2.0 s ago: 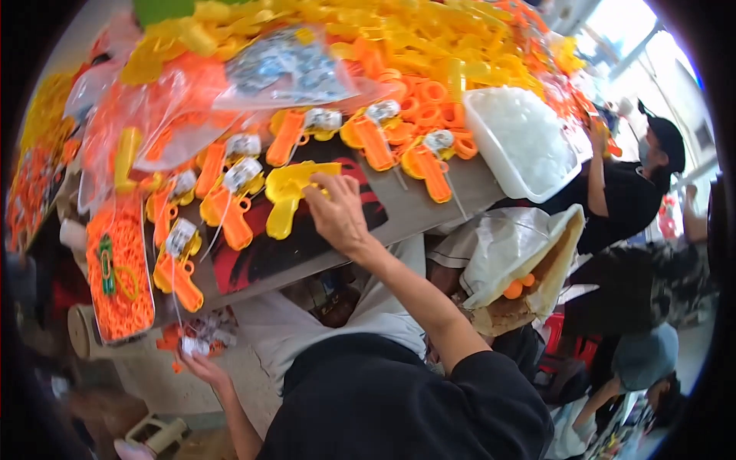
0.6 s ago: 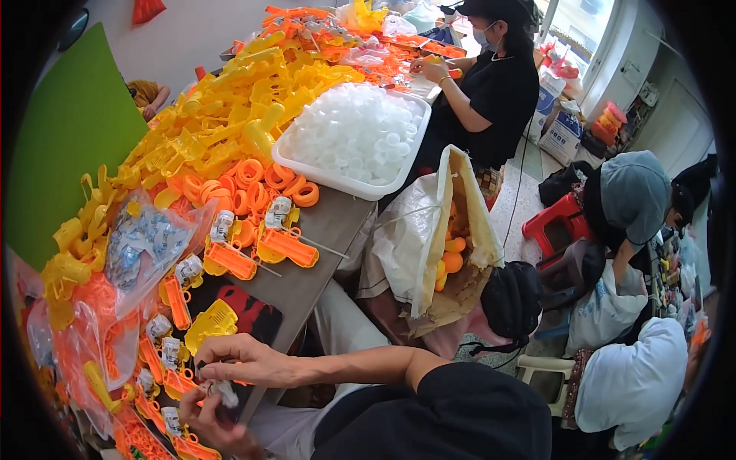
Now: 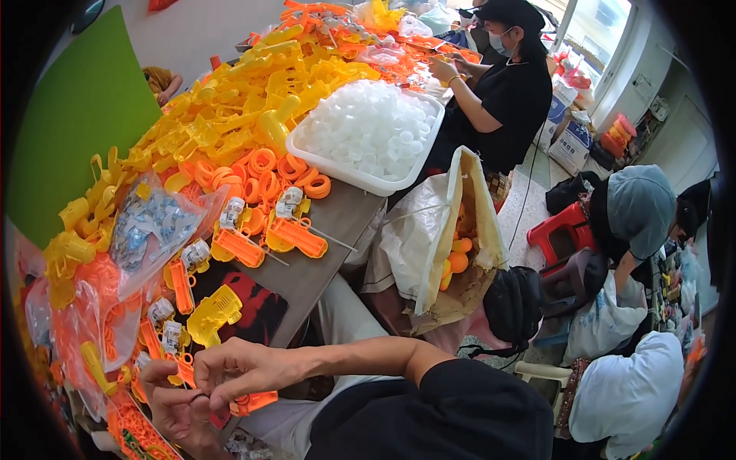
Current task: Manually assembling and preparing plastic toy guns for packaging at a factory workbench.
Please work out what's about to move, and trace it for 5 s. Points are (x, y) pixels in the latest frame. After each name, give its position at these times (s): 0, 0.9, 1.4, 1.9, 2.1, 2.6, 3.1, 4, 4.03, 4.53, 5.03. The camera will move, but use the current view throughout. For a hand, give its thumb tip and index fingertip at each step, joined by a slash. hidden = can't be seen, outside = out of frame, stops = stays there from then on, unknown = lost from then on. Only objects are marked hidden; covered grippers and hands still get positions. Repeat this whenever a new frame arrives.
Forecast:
yellow toy gun shell half: (214, 314) (217, 325) (209, 316) (211, 310) (217, 320) (202, 315) (210, 308) (203, 326) stops
white pump mechanism with tube: (216, 412) (252, 332) (266, 304) (265, 298) (264, 296) (239, 299) (229, 296) (250, 311) (253, 312) (255, 314) (242, 303)
orange toy gun grip: (253, 401) (278, 263) (272, 262) (274, 266) (284, 291) (265, 298) (274, 287) (235, 286) (234, 290) (226, 334) (228, 336)
left hand: (203, 400)/(192, 396) (214, 323)/(196, 312) (207, 323)/(196, 311) (208, 321)/(197, 309) (215, 323)/(203, 310) (220, 314)/(213, 315) (223, 307)/(214, 298) (253, 335)/(245, 322) (259, 337)/(255, 322) (242, 339)/(213, 321) (242, 346)/(222, 340)
right hand: (214, 408)/(209, 396) (228, 310)/(232, 306) (232, 311)/(239, 306) (232, 310)/(241, 304) (236, 311)/(243, 302) (251, 285)/(236, 269) (293, 278)/(275, 269) (258, 284)/(233, 276) (257, 292)/(231, 283) (258, 327)/(240, 297) (235, 303)/(224, 294)

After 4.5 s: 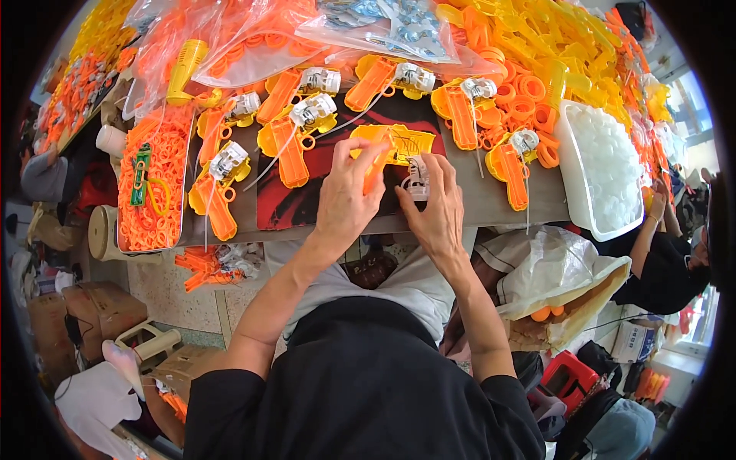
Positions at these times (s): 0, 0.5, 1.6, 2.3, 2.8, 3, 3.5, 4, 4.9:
yellow toy gun shell half: (397, 143) (397, 143) (379, 137) (390, 138) (392, 138) (392, 138) (405, 151) (409, 164) (420, 166)
white pump mechanism with tube: (417, 179) (419, 159) (421, 186) (418, 155) (417, 158) (424, 157) (427, 160) (422, 142) (431, 144)
orange toy gun grip: (375, 164) (373, 167) (380, 156) (376, 149) (378, 145) (377, 143) (386, 140) hidden hidden
left hand: (383, 183)/(382, 143) (374, 187)/(367, 165) (379, 173)/(375, 155) (379, 164)/(374, 148) (381, 164)/(378, 151) (377, 168)/(376, 158) (398, 158)/(401, 148) (401, 156)/(400, 146) (401, 149)/(423, 119)
right hand: (406, 190)/(427, 155) (415, 154)/(412, 136) (402, 149)/(399, 131) (416, 169)/(410, 149) (415, 166)/(409, 143) (420, 166)/(420, 137) (431, 181)/(438, 148) (422, 157)/(436, 139) (422, 156)/(439, 130)

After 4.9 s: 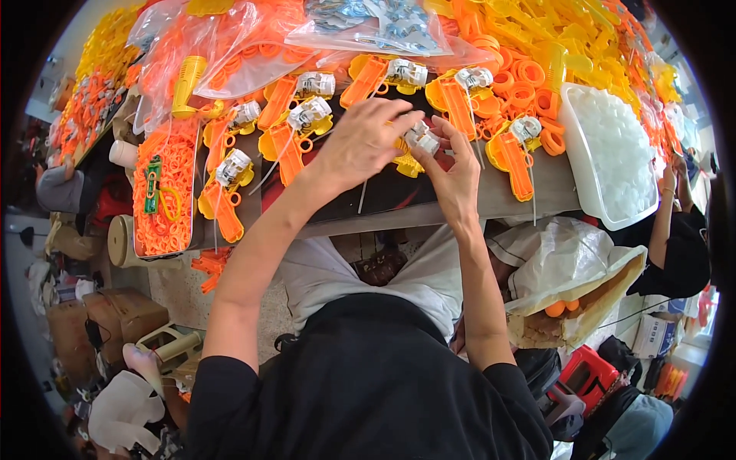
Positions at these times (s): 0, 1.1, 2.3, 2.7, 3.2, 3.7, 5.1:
yellow toy gun shell half: (405, 160) (404, 155) (400, 140) (397, 139) (388, 142) (379, 163) (382, 140)
white pump mechanism with tube: (421, 138) (405, 133) (400, 121) (407, 124) (405, 125) (387, 151) (400, 137)
left hand: (391, 146)/(410, 113) (398, 147)/(408, 115) (391, 136)/(407, 106) (394, 136)/(414, 111) (393, 137)/(403, 106) (377, 162)/(385, 136) (375, 147)/(367, 139)
right hand: (413, 150)/(429, 123) (391, 166)/(396, 150) (403, 164)/(427, 98) (402, 160)/(429, 97) (391, 156)/(427, 96) (444, 159)/(453, 136) (417, 192)/(418, 182)

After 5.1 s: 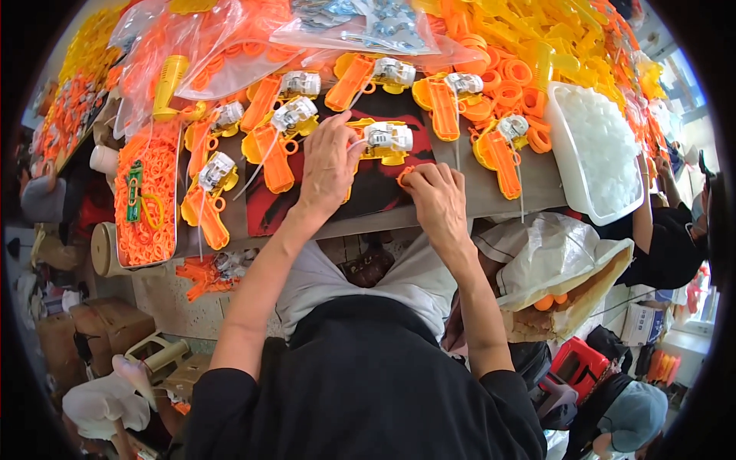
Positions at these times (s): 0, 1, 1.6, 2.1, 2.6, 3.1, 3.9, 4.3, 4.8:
orange toy gun grip: hidden (363, 163) (331, 172) (331, 173) (332, 173) (333, 179) (341, 177) (341, 166) (342, 152)
small orange trigger ring: (407, 178) (374, 154) hidden hidden hidden hidden (364, 164) hidden hidden
left hand: (363, 147)/(355, 139) (369, 140)/(363, 126) (342, 145)/(331, 135) (343, 147)/(332, 139) (344, 148)/(331, 137) (346, 154)/(334, 141) (363, 144)/(352, 133) (372, 138)/(364, 130) (364, 149)/(369, 135)
right hand: (406, 192)/(408, 182) (376, 177)/(372, 159) (357, 185)/(356, 165) (354, 188)/(353, 167) (355, 188)/(354, 164) (353, 193)/(353, 175) (394, 168)/(387, 144) (392, 155)/(385, 128) (384, 150)/(386, 132)

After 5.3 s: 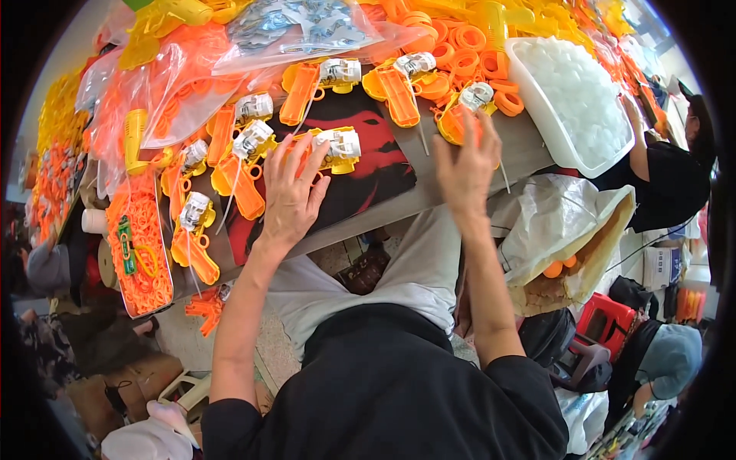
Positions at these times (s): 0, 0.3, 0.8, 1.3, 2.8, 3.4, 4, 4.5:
yellow toy gun shell half: (322, 152) (344, 116) (343, 104) (352, 112) (355, 101) (367, 146) (397, 137) (397, 130)
white pump mechanism with tube: (338, 144) (358, 106) (364, 95) (373, 98) (377, 87) (396, 142) (425, 130) (404, 111)
orange toy gun grip: (302, 152) (320, 124) (332, 127) (340, 130) (346, 121) (355, 163) (390, 148) (394, 144)
yellow toy gun shell half: hidden hidden hidden hidden outside (489, 98) (294, 174) (319, 156)
small orange trigger ring: hidden hidden (351, 125) (360, 129) (365, 123) (376, 169) (421, 147) (421, 147)
left hand: (328, 182)/(326, 147) (352, 138)/(346, 106) (343, 164)/(333, 126) (355, 171)/(341, 126) (362, 168)/(349, 124) (368, 202)/(359, 162) (338, 282)/(337, 262) (322, 189)/(316, 169)
right hand: (439, 139)/(465, 107) (465, 139)/(470, 121) (455, 63)/(455, 54) outside outside (518, 130)/(505, 119) (314, 158)/(312, 136) (419, 158)/(397, 133)

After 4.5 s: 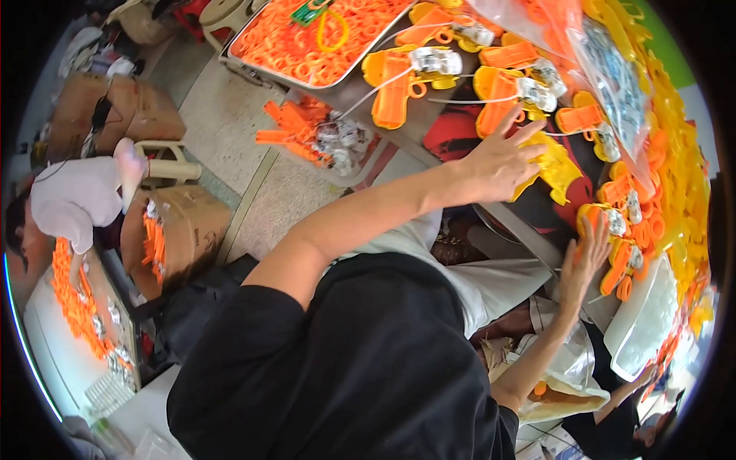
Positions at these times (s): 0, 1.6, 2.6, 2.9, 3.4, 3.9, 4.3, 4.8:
orange toy gun grip: (590, 224) (603, 243) stops
white pump mechanism with tube: hidden (417, 161) (507, 225) (529, 252) (621, 306) (563, 224) (560, 225) (545, 217)
orange toy gun grip: hidden hidden (513, 241) (536, 245) (584, 297) (595, 267) (592, 262) (596, 253)
left hand: (521, 178)/(531, 163) (396, 135)/(430, 151) (509, 222)/(532, 208) (539, 242)/(550, 222) (547, 145)/(558, 123) (548, 162)/(554, 142) (544, 152)/(558, 142) (539, 157)/(550, 144)
right hand: (576, 240)/(589, 216) (443, 200)/(454, 178) (528, 212)/(516, 211) (536, 245)/(543, 193) (651, 295)/(642, 276) (559, 191)/(559, 190) (557, 189)/(560, 190) (552, 184)/(559, 191)

